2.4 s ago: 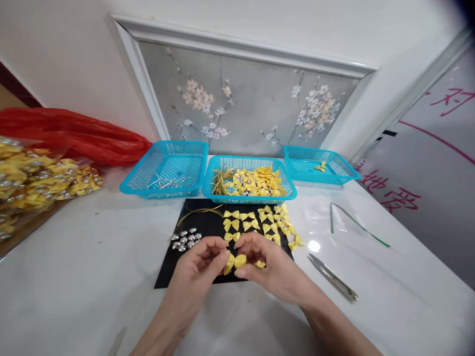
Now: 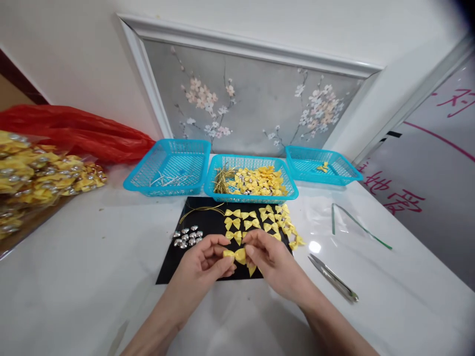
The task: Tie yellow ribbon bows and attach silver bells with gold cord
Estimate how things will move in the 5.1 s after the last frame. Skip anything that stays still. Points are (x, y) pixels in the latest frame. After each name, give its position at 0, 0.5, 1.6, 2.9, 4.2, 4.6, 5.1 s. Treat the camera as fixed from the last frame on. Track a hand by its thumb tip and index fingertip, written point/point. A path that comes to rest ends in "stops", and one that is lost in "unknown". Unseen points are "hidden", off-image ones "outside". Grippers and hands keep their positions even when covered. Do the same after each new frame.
yellow ribbon bow: hidden hidden hidden (224, 248) (233, 256) (235, 260) (236, 268)
left hand: (235, 255)/(230, 244) (217, 242)/(217, 237) (217, 251)/(225, 252) (216, 244)/(218, 257) (230, 258)/(234, 252) (229, 261)/(234, 265) (228, 266)/(229, 276)
right hand: (246, 251)/(243, 246) (243, 250)/(240, 248) (246, 182)/(247, 177) (239, 253)/(228, 254) (237, 252)/(236, 257) (246, 253)/(234, 263) (244, 258)/(243, 267)

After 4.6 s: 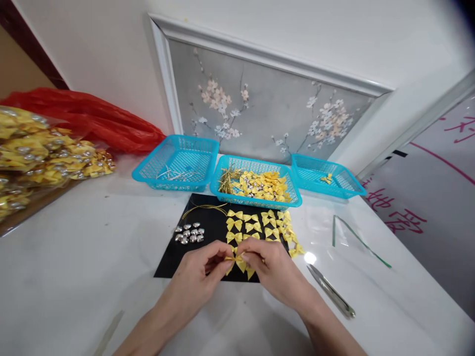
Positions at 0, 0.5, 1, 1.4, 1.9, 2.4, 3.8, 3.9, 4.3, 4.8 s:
yellow ribbon bow: (235, 260) (236, 268) (236, 264) (235, 263) (235, 267) (235, 256) (230, 270) stops
left hand: (231, 260)/(235, 264) (229, 265)/(230, 275) (235, 255)/(226, 266) (237, 254)/(232, 247) (236, 258)/(231, 254) (233, 252)/(231, 251) (214, 237)/(216, 235) (215, 236)/(216, 234) (210, 233)/(210, 230) (201, 230)/(200, 225)
right hand: (248, 254)/(236, 263) (245, 259)/(243, 267) (246, 260)/(246, 266) (245, 257)/(248, 263) (244, 260)/(246, 263) (233, 265)/(233, 256) (245, 260)/(239, 268) (245, 260)/(238, 267) (266, 235)/(260, 241) (281, 193)/(275, 193)

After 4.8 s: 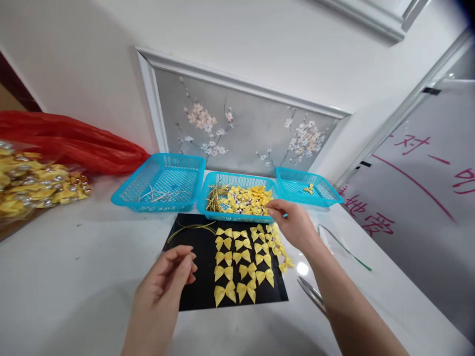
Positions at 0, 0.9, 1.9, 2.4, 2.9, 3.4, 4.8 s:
yellow ribbon bow: hidden hidden (216, 273) (219, 270) (223, 277) (223, 281) (224, 276)
left hand: (192, 256)/(190, 250) (200, 262)/(202, 259) (212, 268)/(214, 266) (209, 267)/(211, 260) (216, 279)/(223, 274) (215, 287)/(220, 296) (218, 276)/(218, 276)
right hand: (270, 209)/(264, 209) (244, 192)/(245, 192) (216, 280)/(211, 277) (224, 259)/(224, 272) (233, 268)/(223, 279) (236, 276)/(229, 286) (230, 274)/(226, 267)

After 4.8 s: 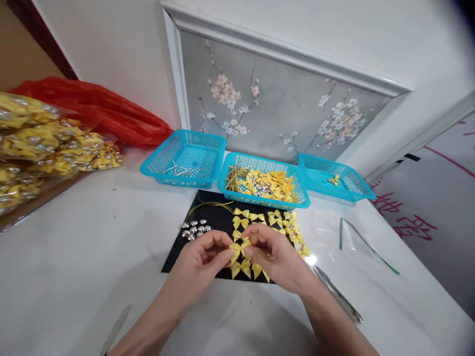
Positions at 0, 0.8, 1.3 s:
left hand: (235, 249)/(234, 248) (233, 247)/(228, 259) (232, 241)/(233, 238)
right hand: (246, 248)/(242, 241) (240, 257)/(236, 250) (240, 245)/(242, 256)

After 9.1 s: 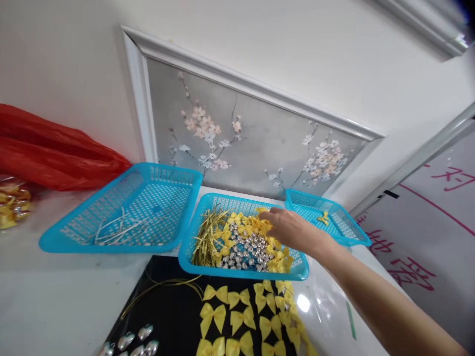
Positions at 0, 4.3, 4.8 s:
right hand: (268, 236)/(257, 226) (272, 222)/(268, 223) (245, 248)/(242, 240)

